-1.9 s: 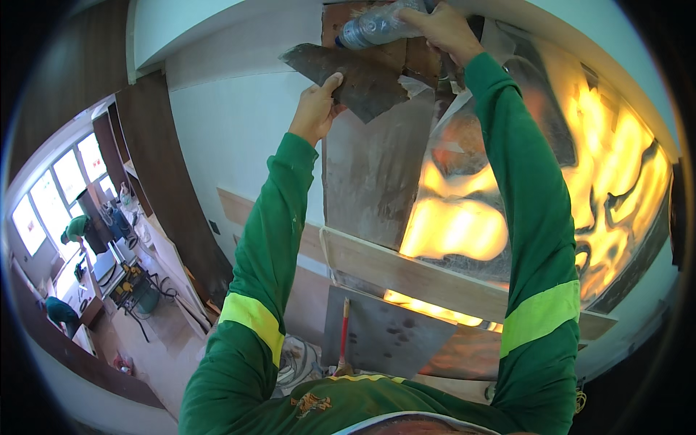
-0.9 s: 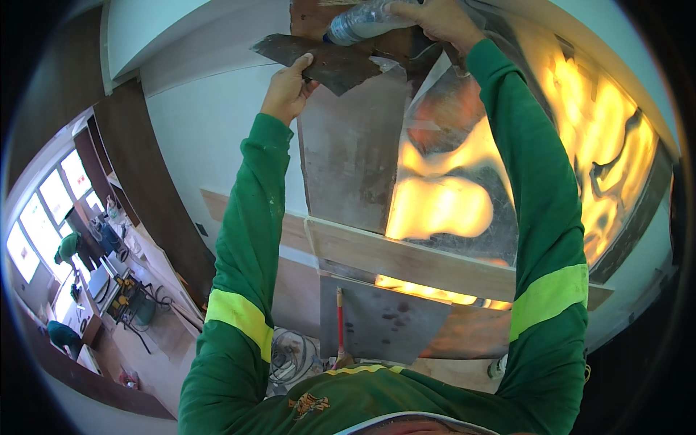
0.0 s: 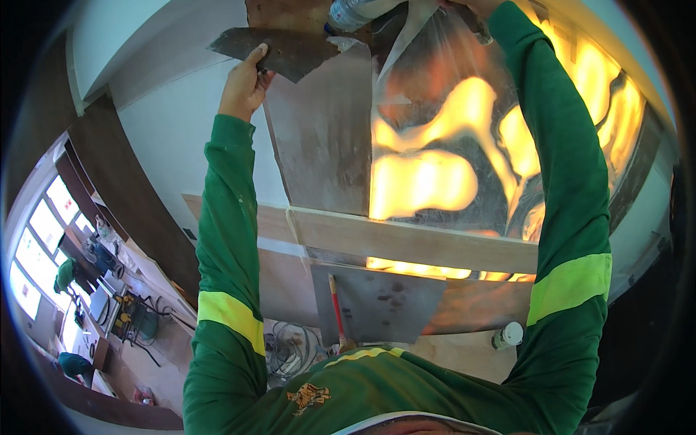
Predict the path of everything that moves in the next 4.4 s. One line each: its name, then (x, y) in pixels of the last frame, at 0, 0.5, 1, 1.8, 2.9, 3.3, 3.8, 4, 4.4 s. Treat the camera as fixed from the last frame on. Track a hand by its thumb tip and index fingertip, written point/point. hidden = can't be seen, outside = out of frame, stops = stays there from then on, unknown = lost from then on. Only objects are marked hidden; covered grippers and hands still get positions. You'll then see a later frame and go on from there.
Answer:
clear plastic bottle with blue cap: (359, 9) (363, 29) (409, 36) (354, 278) (301, 320) (288, 325) (280, 318) (274, 334) (300, 364)
flat metal chisel: (475, 26) (481, 42) (421, 103) (392, 315) hidden hidden hidden (392, 295) (418, 349)
dark brown laminate sheet: (281, 51) (279, 47) (290, 40) hidden hidden hidden hidden hidden hidden
left hand: (262, 47)/(266, 49) (264, 40)/(265, 42) (253, 28)/(273, 31) (371, 276)/(355, 259) (318, 313)/(302, 306) (304, 314)/(291, 309) (294, 312)/(276, 305) (289, 330)/(262, 323) (309, 353)/(288, 353)
right hand: outside outside (442, 45)/(429, 51) (395, 282)/(375, 291) (512, 247)/(498, 255) (529, 231)/(515, 239) (514, 241)/(492, 256) (479, 216)/(453, 227) (406, 340)/(407, 342)

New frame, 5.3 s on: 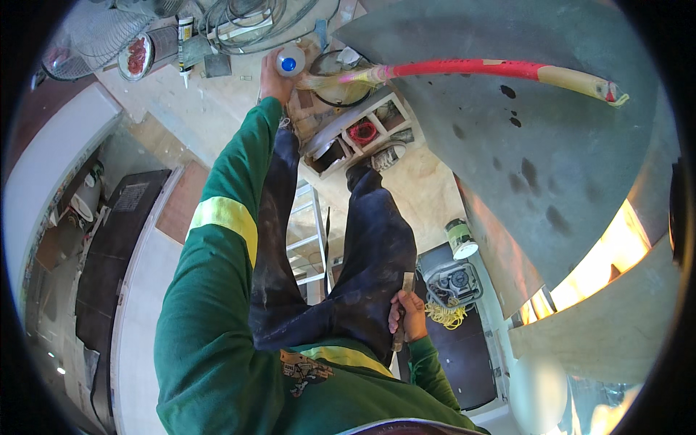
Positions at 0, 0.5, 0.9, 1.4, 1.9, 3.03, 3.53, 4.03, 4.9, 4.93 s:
clear plastic bottle with blue cap: (290, 61) (282, 89) stops
flat metal chisel: (403, 310) (406, 313) (452, 336) hidden hidden hidden hidden hidden hidden hidden
left hand: (300, 75)/(281, 49) (278, 105)/(235, 87) (219, 123)/(199, 74) unknown
right hand: (402, 293)/(395, 302) (407, 294)/(402, 293) (451, 347)/(448, 322) unknown

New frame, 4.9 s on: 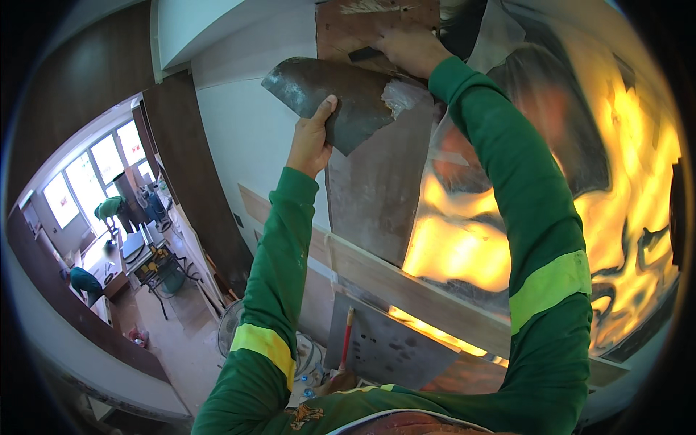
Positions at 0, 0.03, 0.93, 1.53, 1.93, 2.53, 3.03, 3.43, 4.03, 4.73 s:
flat metal chisel: (372, 52) (370, 52) (413, 79) (333, 58) (362, 59) (365, 61) (364, 65) (346, 53) (335, 68) (349, 71)
dark brown laminate sheet: (335, 98) (333, 98) (334, 110) (334, 110) (330, 111) (340, 92) (353, 108) (367, 110) (369, 113) (368, 116)
left hand: (330, 96)/(336, 96) (329, 98)/(336, 98) (330, 116)/(339, 122) (336, 119)/(346, 126) (332, 118)/(343, 129) (293, 22)/(264, 22) (302, 70)/(288, 82) (300, 85)/(295, 103) (297, 94)/(300, 113) (297, 101)/(301, 120)
right hand: (389, 51)/(375, 44) (387, 52)/(374, 46) (447, 73)/(415, 67) (352, 55)/(333, 53) (374, 52)/(358, 51) (374, 56)/(369, 55) (383, 58)/(371, 56) (364, 44)/(346, 46) (355, 61)/(340, 63) (363, 64)/(350, 66)

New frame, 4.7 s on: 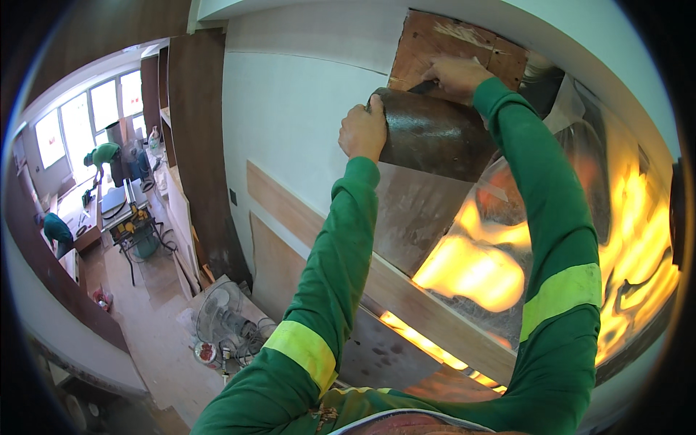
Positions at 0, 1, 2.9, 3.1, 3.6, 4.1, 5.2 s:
flat metal chisel: (427, 86) (460, 89) hidden (515, 297) (406, 355) (402, 352) (421, 360)
left hand: (377, 98)/(368, 117) (375, 98)/(369, 117) (373, 97)/(366, 114) (378, 96)/(370, 114) (374, 96)/(367, 115) (373, 94)/(367, 115) (374, 83)/(359, 98)
right hand: (444, 86)/(429, 82) (463, 77)/(457, 73) unknown

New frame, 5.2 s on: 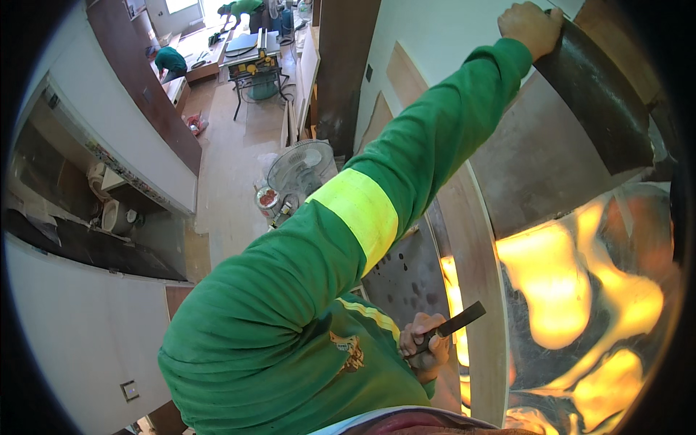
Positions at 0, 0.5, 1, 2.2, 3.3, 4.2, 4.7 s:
flat metal chisel: (448, 327) (452, 331) (449, 336) (460, 355) hidden hidden hidden
dark brown laminate sheet: (596, 96) (611, 94) (605, 74) (571, 32) (584, 57) (590, 60) (590, 68)
left hand: (557, 12)/(536, 21) outside (606, 142)/(587, 130) (631, 114)/(622, 95) (627, 137)/(628, 120) (639, 131)/(623, 157) (637, 136)/(624, 162)
right hand: (439, 340)/(423, 332) (439, 346)/(427, 337) (435, 348)/(421, 340) (445, 365)/(436, 358) unknown

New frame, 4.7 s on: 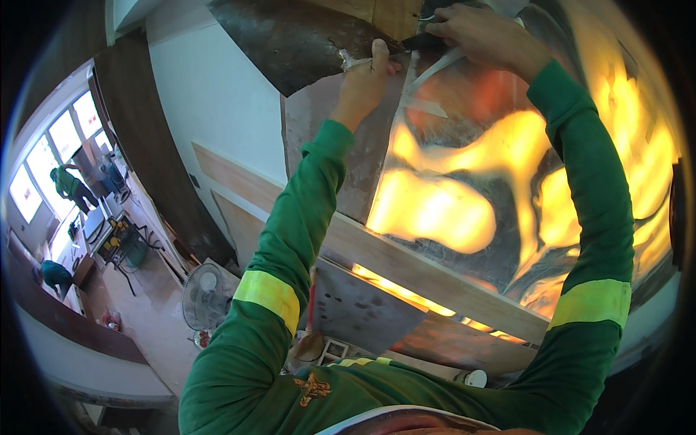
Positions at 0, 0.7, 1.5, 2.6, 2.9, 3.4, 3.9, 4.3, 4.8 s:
flat metal chisel: (427, 18) (430, 20) (426, 18) (411, 39) (381, 7) (373, 31) (396, 26) (324, 10) (379, 25)
left hand: (378, 43)/(393, 71) (382, 45)/(390, 76) (374, 46)/(388, 75) (365, 53)/(373, 79) (359, 54)/(371, 80) (359, 53)/(369, 81) (360, 57)/(372, 85) (368, 56)/(381, 84) (367, 57)/(382, 87)
right hand: (453, 42)/(442, 30) (454, 44)/(445, 35) (448, 38)/(439, 29) (441, 40)/(430, 32) (405, 13)/(395, 7) (389, 25)/(388, 27) (415, 19)/(408, 19) (334, 7)/(337, 9) (404, 20)/(390, 21)

